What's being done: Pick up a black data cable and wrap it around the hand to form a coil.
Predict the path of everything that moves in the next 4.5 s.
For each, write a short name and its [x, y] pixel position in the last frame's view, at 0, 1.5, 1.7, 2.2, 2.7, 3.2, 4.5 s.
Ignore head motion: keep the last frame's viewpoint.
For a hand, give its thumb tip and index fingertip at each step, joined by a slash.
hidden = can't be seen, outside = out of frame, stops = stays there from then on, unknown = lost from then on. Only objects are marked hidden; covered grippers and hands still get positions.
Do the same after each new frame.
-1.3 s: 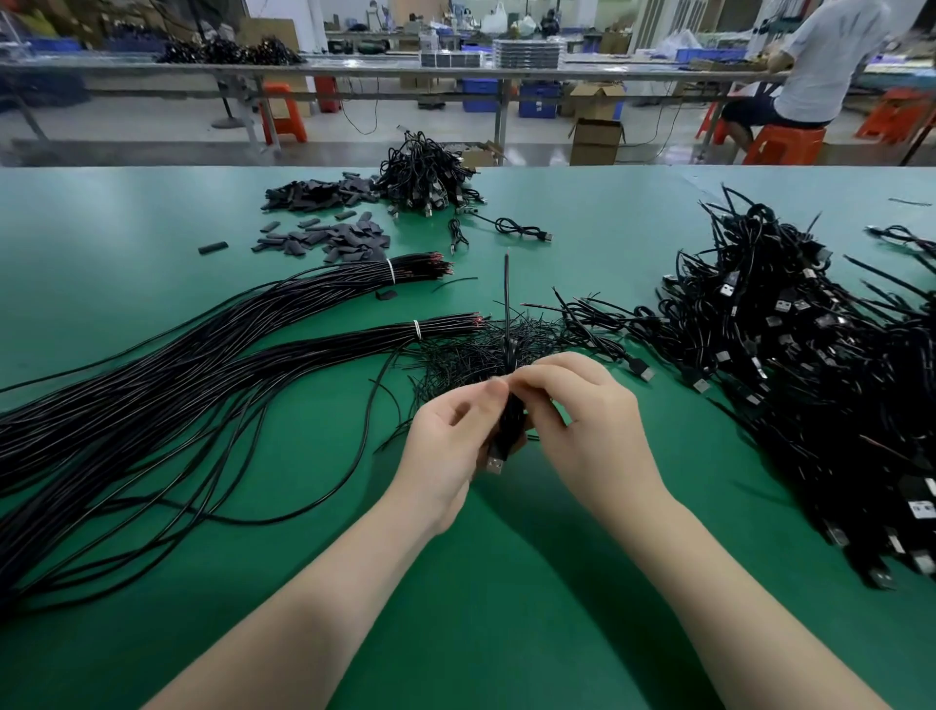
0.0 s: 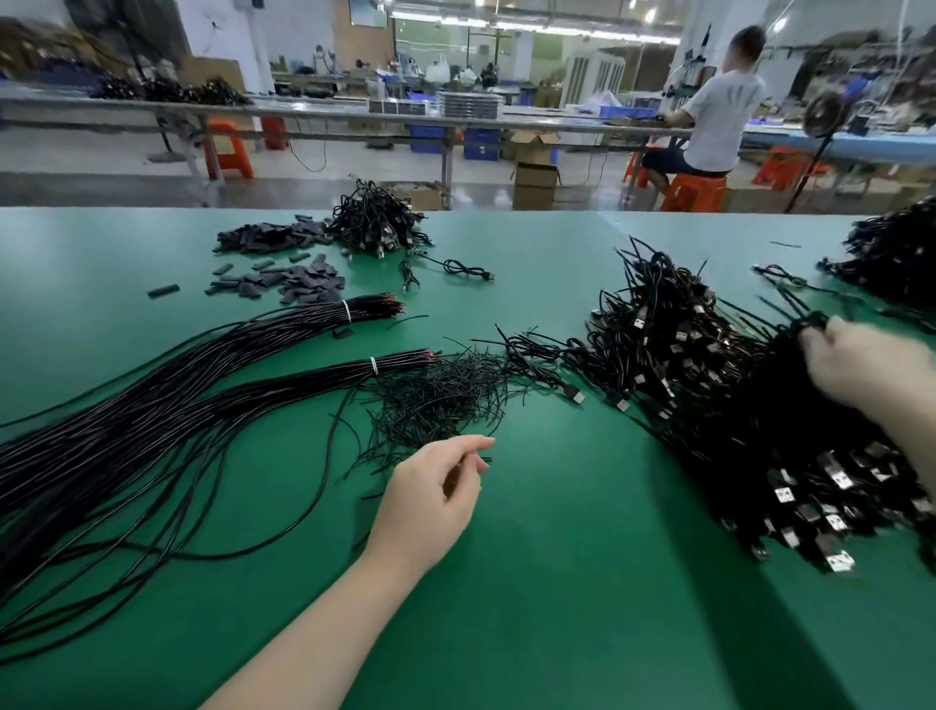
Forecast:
black USB data cable: hidden [134, 295] [141, 265] [253, 387] [340, 374] [487, 287] [433, 381]
left hand: [471, 460]/[497, 441] [86, 303]/[87, 306] [104, 279]/[97, 275] [252, 400]/[254, 414] [190, 378]/[199, 379] [475, 291]/[467, 269] [442, 237]/[483, 297]
right hand: [817, 338]/[840, 346] [502, 451]/[498, 451] [503, 451]/[498, 447] [309, 344]/[336, 382] [653, 343]/[675, 363] [473, 310]/[468, 338] [465, 389]/[522, 410]

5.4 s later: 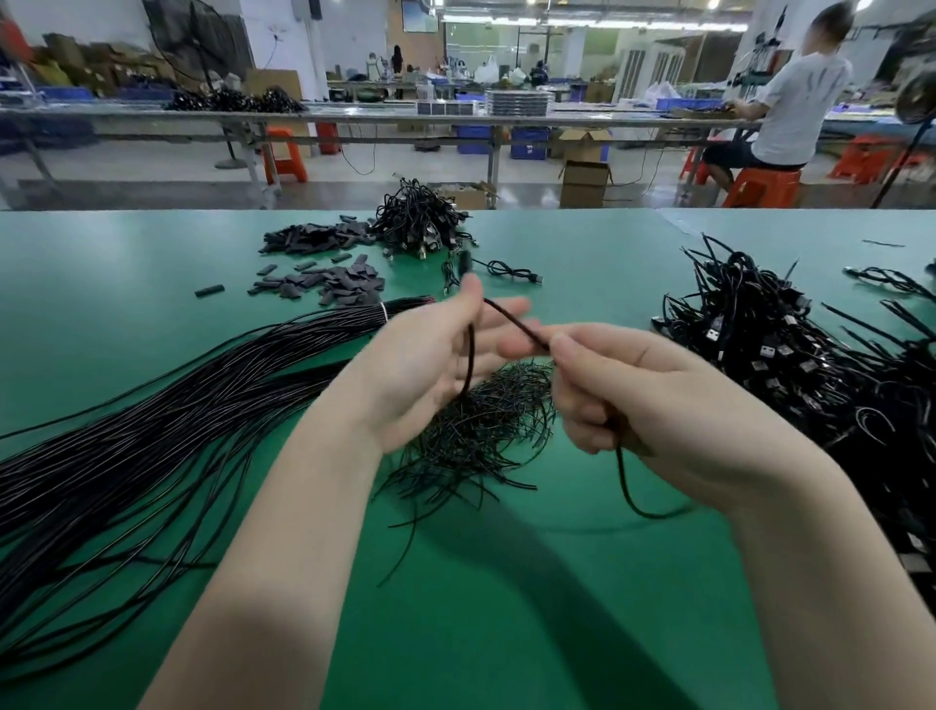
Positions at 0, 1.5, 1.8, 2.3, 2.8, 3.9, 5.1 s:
black USB data cable: [505, 315] [495, 327] [489, 357] [537, 375] [570, 530] [452, 436] [448, 430]
thin black twist tie: hidden hidden hidden hidden hidden [517, 467] [537, 448]
left hand: [481, 281]/[541, 313] [484, 252]/[556, 283] [492, 257]/[519, 300] [548, 310]/[570, 381] [568, 550]/[573, 462] [460, 444]/[452, 479] [446, 432]/[452, 472]
right hand: [547, 343]/[505, 368] [507, 380]/[494, 433] [527, 398]/[506, 394] [522, 393]/[533, 406] [550, 507]/[564, 545] [516, 460]/[524, 462] [546, 401]/[549, 412]

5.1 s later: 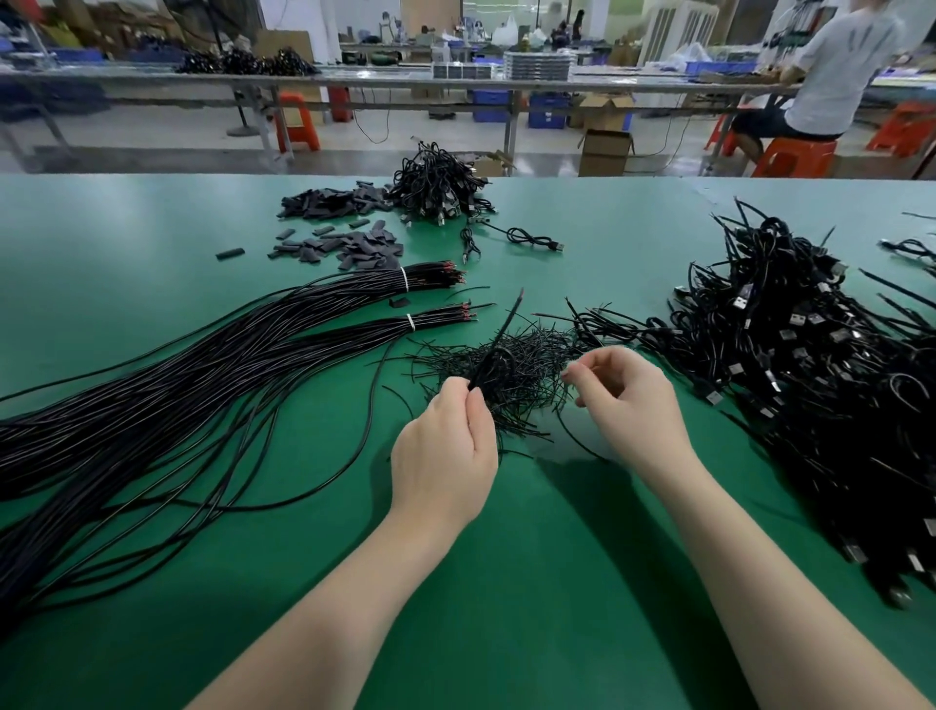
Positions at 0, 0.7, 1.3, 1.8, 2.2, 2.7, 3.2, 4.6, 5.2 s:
black USB data cable: [472, 386] [492, 392] [501, 404] [513, 416] [586, 475] [555, 431] [489, 414] [507, 420] [488, 432]
thin black twist tie: [559, 408] [511, 383] [510, 390] [510, 405] [582, 457] [555, 465] [494, 410] [516, 395] [502, 400]
left hand: [471, 388]/[476, 427] [494, 398]/[488, 436] [518, 406]/[498, 433] [514, 412]/[507, 424] [571, 472]/[538, 481] [537, 421]/[544, 471] [469, 377]/[484, 388] [513, 394]/[524, 391] [507, 387]/[515, 407]
right hand: [569, 362]/[572, 373] [519, 368]/[523, 374] [514, 371]/[515, 373] [506, 393]/[510, 387] [568, 442]/[580, 447] [562, 428]/[546, 430] [498, 404]/[508, 421] [512, 403]/[526, 405] [534, 392]/[513, 394]

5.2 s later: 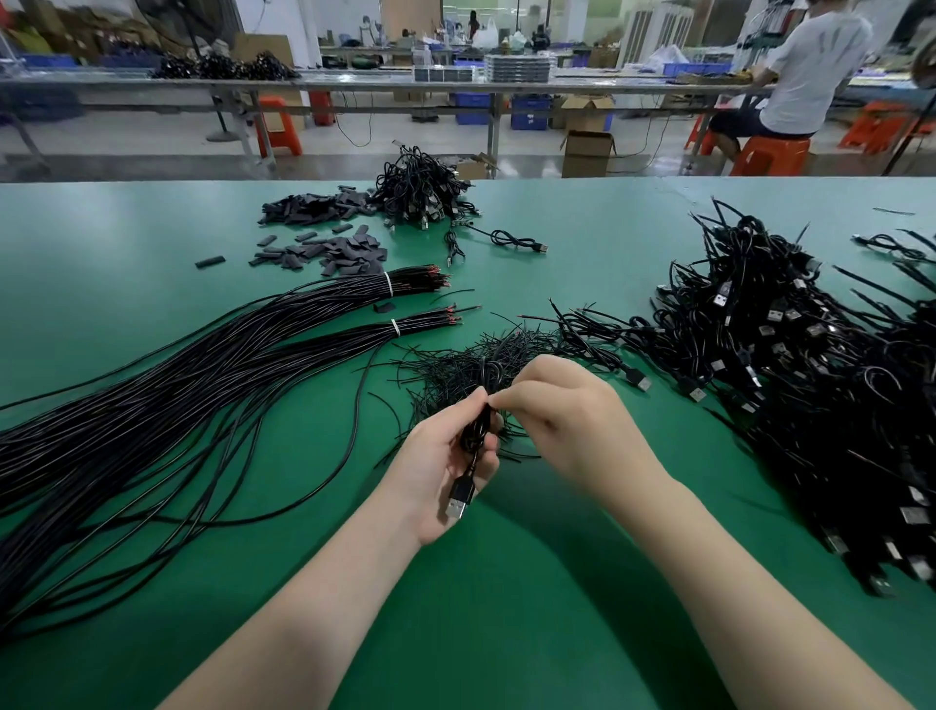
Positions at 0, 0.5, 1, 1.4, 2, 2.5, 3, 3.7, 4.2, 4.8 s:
black USB data cable: [474, 436] [492, 433] [500, 428] [487, 423] [494, 421] [478, 417] [488, 418] [493, 431] [486, 427] [494, 436]
left hand: [492, 392]/[501, 410] [510, 416]/[503, 410] [499, 411]/[503, 397] [487, 392]/[490, 405] [492, 405]/[485, 398] [477, 391]/[482, 387] [488, 400]/[484, 387] [489, 389]/[508, 404] [485, 396]/[505, 394] [494, 404]/[515, 405]
right hand: [519, 395]/[498, 398] [506, 413]/[508, 392] [497, 398]/[506, 414] [506, 395]/[501, 399] [495, 394]/[498, 405] [489, 380]/[499, 393] [492, 399]/[495, 410] [522, 394]/[504, 388] [488, 415]/[500, 372] [496, 422]/[483, 403]

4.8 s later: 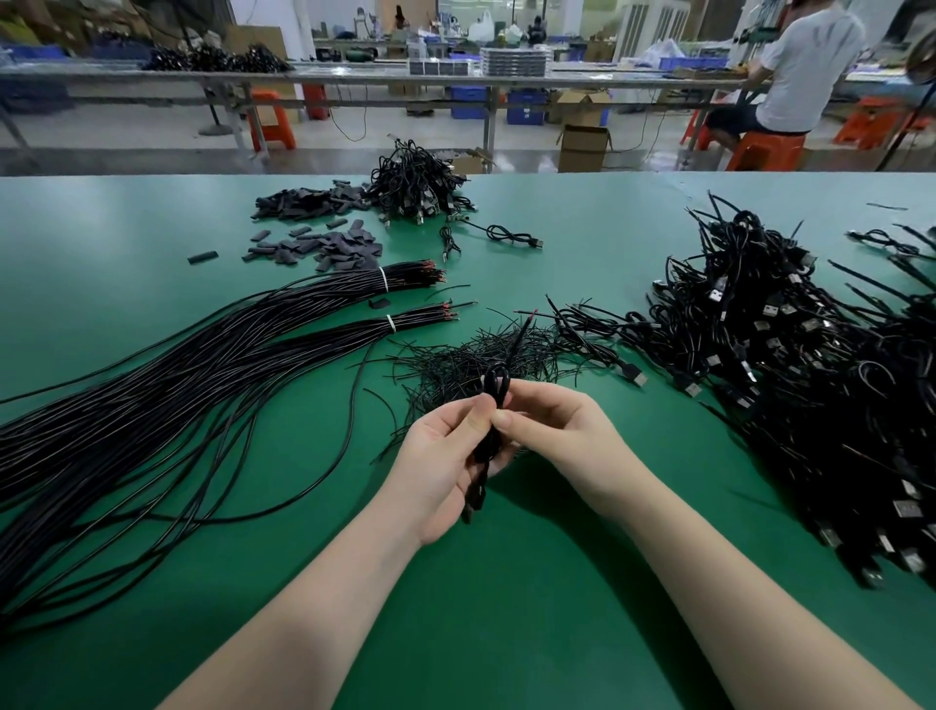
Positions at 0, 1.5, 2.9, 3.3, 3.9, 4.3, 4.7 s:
black USB data cable: hidden [229, 311] [622, 331] [537, 383] [445, 374] [458, 311] [487, 324]
left hand: [490, 399]/[511, 400] [212, 312]/[214, 308] [496, 277]/[461, 241] [484, 250]/[530, 277] [496, 320]/[536, 403] [440, 244]/[518, 252] [458, 234]/[535, 270]
right hand: [492, 418]/[479, 399] [343, 384]/[355, 269] [570, 271]/[516, 290] [505, 314]/[495, 340] [539, 337]/[570, 385] [499, 369]/[459, 390] [475, 427]/[451, 469]

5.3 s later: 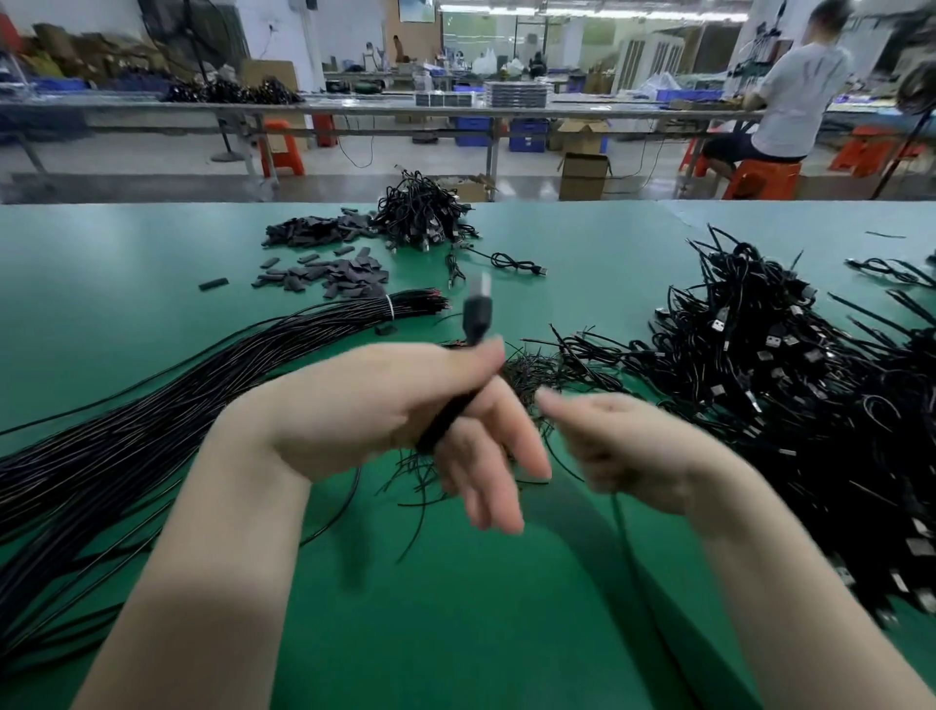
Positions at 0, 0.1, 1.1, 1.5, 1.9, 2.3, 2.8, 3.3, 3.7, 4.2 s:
black USB data cable: [448, 417] [451, 433] [488, 363] [515, 378] [551, 426] [533, 457] [535, 496] [479, 439] [463, 400] [478, 403]
left hand: [519, 334]/[555, 463] [534, 367]/[554, 464] [491, 280]/[521, 315] [522, 319]/[549, 358] [524, 434]/[549, 318] [529, 483]/[538, 405] [530, 497]/[510, 461] [479, 429]/[461, 458] [466, 408]/[458, 445] [482, 417]/[464, 439]
right hand: [525, 410]/[583, 440] [595, 330]/[579, 383] [495, 405]/[483, 441] [489, 397]/[499, 402] [526, 427]/[534, 461] [518, 466]/[536, 506] [524, 464]/[517, 509] [572, 386]/[556, 394] [519, 444]/[529, 444] [543, 440]/[526, 430]

